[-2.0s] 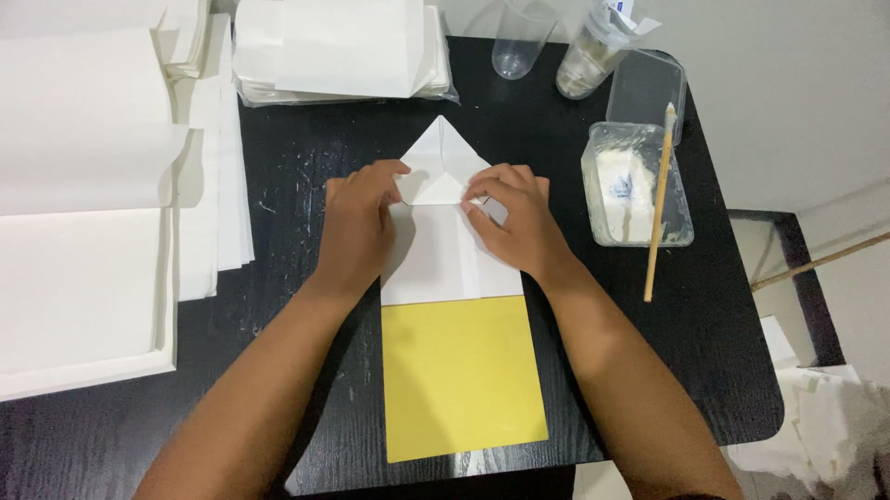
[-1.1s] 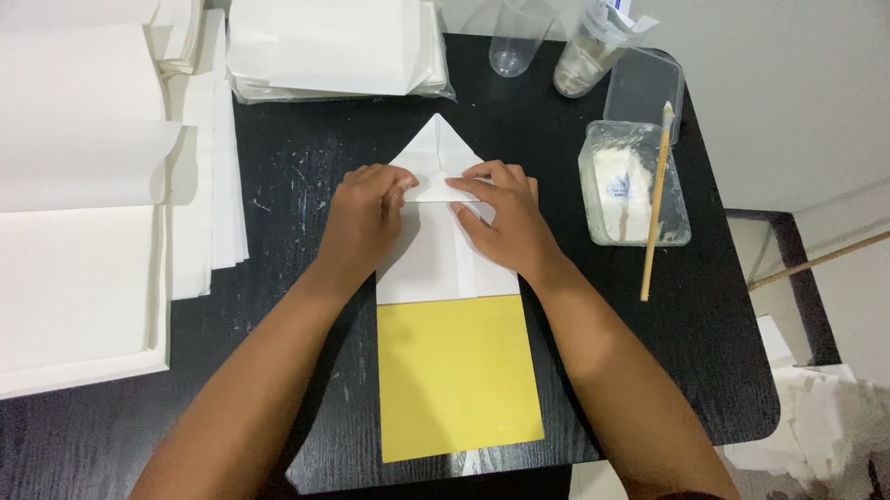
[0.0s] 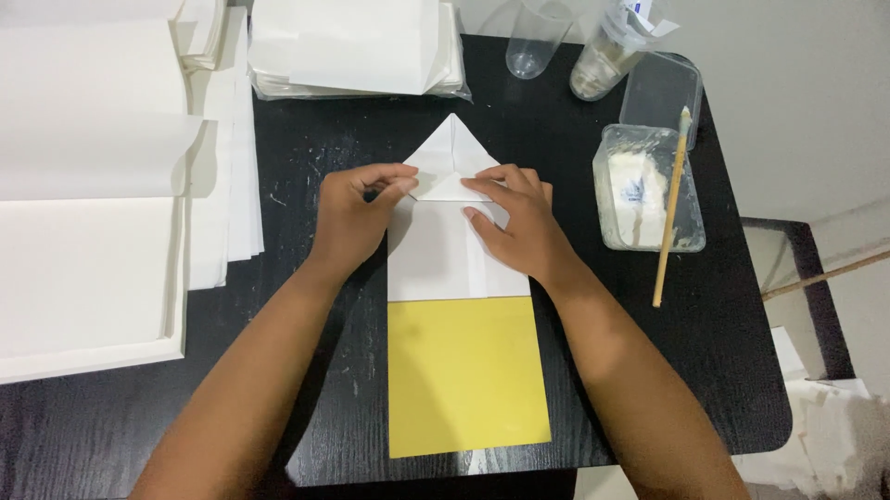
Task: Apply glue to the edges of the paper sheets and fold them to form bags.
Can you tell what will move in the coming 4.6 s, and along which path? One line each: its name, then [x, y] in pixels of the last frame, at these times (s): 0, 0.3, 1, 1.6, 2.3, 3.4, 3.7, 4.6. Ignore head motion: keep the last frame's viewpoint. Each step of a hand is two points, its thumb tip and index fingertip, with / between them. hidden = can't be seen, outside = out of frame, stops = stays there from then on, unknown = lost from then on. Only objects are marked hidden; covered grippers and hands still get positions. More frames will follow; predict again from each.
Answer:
left hand: [407, 182]/[413, 172] [412, 179]/[418, 176] [395, 172]/[407, 149] [439, 215]/[441, 183] [434, 211]/[427, 199] [420, 206]/[421, 190] [421, 208]/[421, 190] [434, 223]/[458, 207]
right hand: [470, 210]/[462, 187] [471, 211]/[462, 186] [470, 213]/[463, 184] [475, 204]/[464, 177] [473, 210]/[471, 175] [450, 225]/[447, 178] [456, 215]/[477, 158] [592, 164]/[569, 135]

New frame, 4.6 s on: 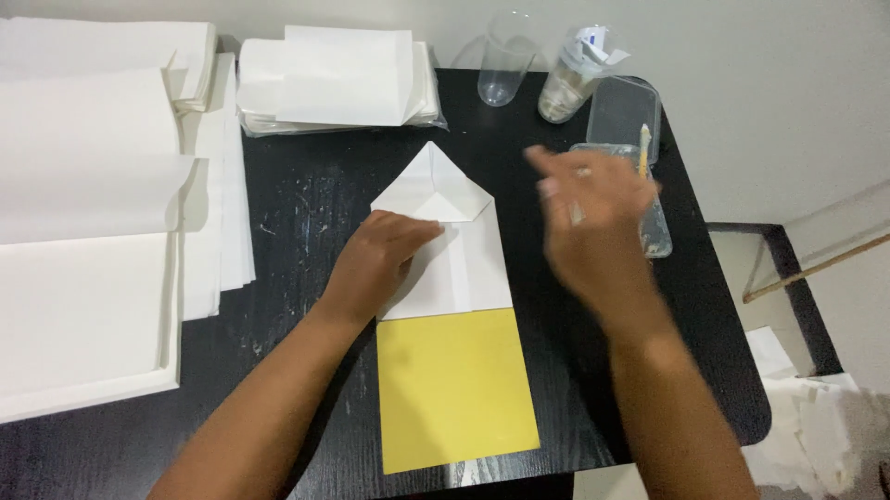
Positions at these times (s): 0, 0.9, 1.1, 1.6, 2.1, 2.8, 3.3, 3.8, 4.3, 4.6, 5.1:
long wooden glue brush: [644, 160] [644, 199] [668, 197] [783, 190] [743, 203] [741, 195] [723, 209] [703, 212] [719, 217] [715, 216] [725, 199]
clear plastic tub of white glue: [655, 229] [655, 229] [629, 187] [607, 180] [575, 161] [575, 168] [573, 171] [571, 173] [568, 174] [566, 175] [563, 164]
left hand: [417, 244]/[438, 227] [572, 307]/[594, 259] [576, 307]/[587, 269] [588, 329]/[597, 267] [584, 307]/[585, 236] [586, 319]/[595, 253] [583, 316]/[590, 254] [582, 313]/[588, 251] [582, 320]/[585, 254] [579, 329]/[584, 253] [573, 304]/[568, 237]
right hand: [556, 182]/[535, 157] [632, 195]/[620, 186] [640, 175]/[621, 168] [705, 167]/[702, 171] [639, 186]/[655, 175] [644, 185]/[654, 170] [629, 194]/[642, 175] [621, 197]/[631, 177] [634, 193]/[642, 176] [627, 193]/[635, 178] [645, 177]/[658, 168]

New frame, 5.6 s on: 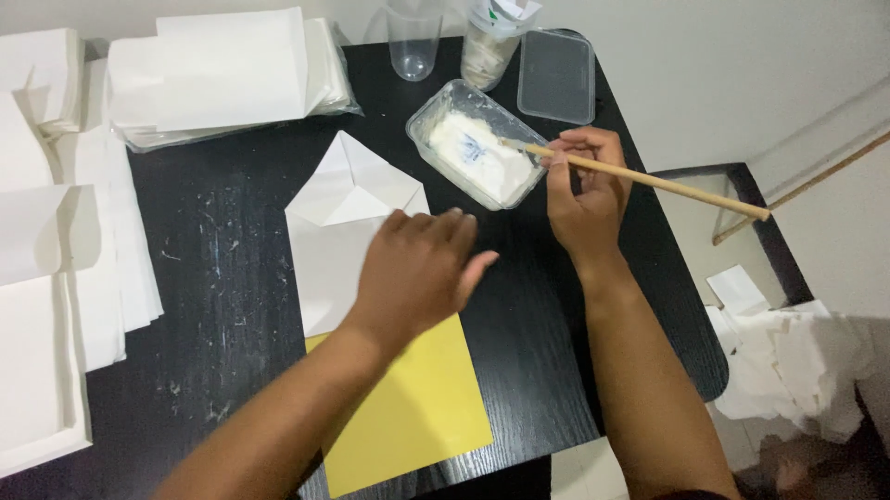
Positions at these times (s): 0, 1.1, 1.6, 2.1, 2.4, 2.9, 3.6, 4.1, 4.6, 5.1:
folded white paper bag with yellow card insert: [348, 294] [382, 302] [401, 329] [403, 334] [399, 338] [390, 348] [385, 348] stops
long wooden glue brush: [634, 176] [608, 169] [605, 177] [591, 179] [569, 195] [493, 139] [468, 181] [479, 181] [481, 184] [471, 202]
left hand: [490, 261]/[469, 225] [349, 222]/[326, 186] [359, 245]/[342, 210] [416, 273]/[412, 228] [428, 283]/[417, 224] [425, 278]/[413, 224] [426, 279]/[407, 220] stops
right hand: [554, 149]/[564, 137] [540, 155]/[544, 145] [537, 154]/[543, 143] [533, 160]/[528, 155] [506, 176]/[501, 173] [407, 151]/[428, 146] [393, 198]/[401, 180] [400, 188]/[408, 171] [400, 192]/[404, 172] [392, 190]/[389, 179]

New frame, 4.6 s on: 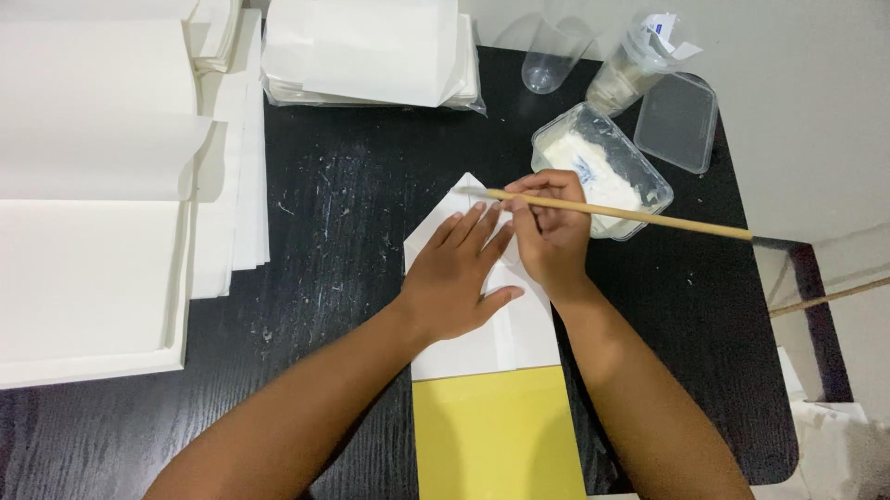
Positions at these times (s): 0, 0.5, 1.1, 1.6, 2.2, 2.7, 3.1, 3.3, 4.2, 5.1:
folded white paper bag with yellow card insert: [484, 351] [485, 353] [485, 353] [485, 353] [485, 353] [481, 351] [467, 342] [466, 343] [466, 343] [467, 357]
long wooden glue brush: [604, 211] [591, 227] [584, 237] [585, 226] [604, 218] [604, 224] [597, 218] [582, 220] [621, 212] [628, 193]
left hand: [521, 291]/[509, 231] [521, 291]/[510, 231] [521, 290]/[507, 233] [521, 291]/[508, 233] [521, 290]/[509, 230] [520, 290]/[509, 226] [510, 286]/[504, 222] [512, 283]/[502, 220] [513, 288]/[503, 229] [515, 304]/[506, 249]
right hand: [516, 200]/[527, 182] [511, 196]/[513, 186] [511, 197]/[510, 190] [510, 197]/[512, 187] [520, 193]/[533, 176] [524, 198]/[529, 184] [524, 188]/[531, 170] [512, 188]/[514, 173] [536, 183]/[550, 167] [548, 181]/[544, 178]

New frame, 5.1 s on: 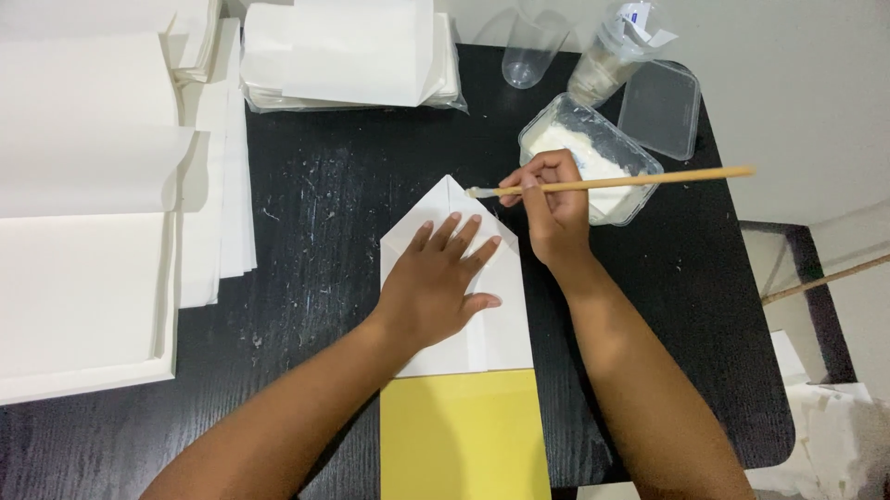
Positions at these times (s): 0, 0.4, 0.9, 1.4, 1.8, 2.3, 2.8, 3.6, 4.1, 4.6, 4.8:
folded white paper bag with yellow card insert: [458, 353] [458, 352] [458, 353] [476, 361] [475, 360] [476, 360] [476, 361] [478, 359] [473, 359] [479, 358] [473, 362]
long wooden glue brush: [609, 182] [605, 202] [628, 202] [585, 185] [596, 184] [599, 206] [614, 208] [617, 181] [603, 189] [607, 190] [613, 190]
left hand: [503, 298]/[493, 244] [501, 295]/[494, 240] [502, 297]/[495, 242] [521, 302]/[512, 250] [519, 303]/[512, 249] [519, 304]/[512, 248] [518, 304]/[511, 248] [526, 309]/[519, 241] [515, 303]/[516, 245] [515, 286]/[507, 247] [484, 254]/[478, 236]
right hand: [530, 173]/[526, 171] [522, 191]/[523, 165] [538, 196]/[529, 172] [500, 188]/[506, 160] [510, 175]/[516, 156] [514, 182]/[517, 162] [517, 187]/[522, 170] [572, 138]/[575, 135] [619, 168]/[610, 160] [627, 176]/[601, 156] [599, 178]/[576, 160]

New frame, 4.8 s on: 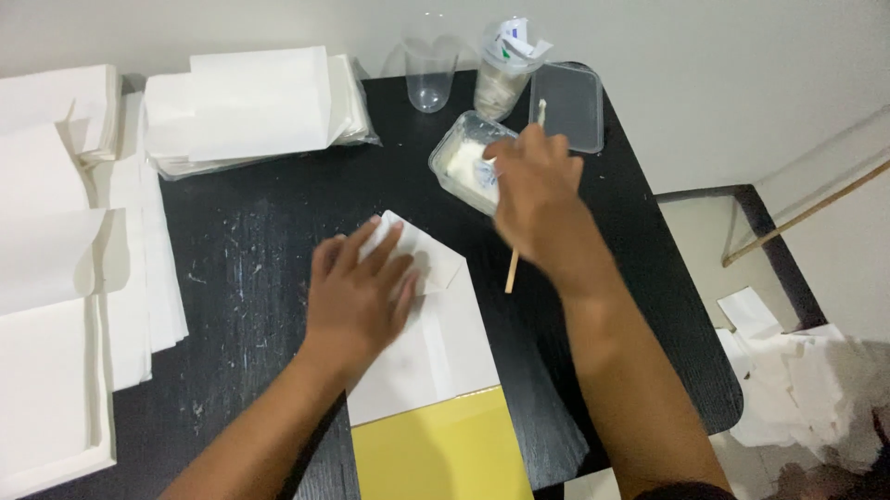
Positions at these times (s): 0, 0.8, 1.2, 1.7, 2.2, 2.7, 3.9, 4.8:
folded white paper bag with yellow card insert: [421, 383] [415, 364] [405, 368] [389, 374] [390, 376] [386, 380] [399, 369] [402, 371]
left hand: [415, 277]/[409, 260] [396, 270]/[364, 226] [390, 264]/[361, 219] [392, 263]/[363, 219] [389, 262]/[357, 218] [384, 261]/[343, 212] [360, 243]/[341, 192] [369, 256]/[371, 201]
right hand: [510, 185]/[487, 171] [409, 246]/[434, 230] [411, 242]/[437, 219] [405, 245]/[433, 229] [405, 248]/[437, 215] [384, 304]/[418, 211] [379, 256]/[415, 187] [390, 255]/[422, 185]

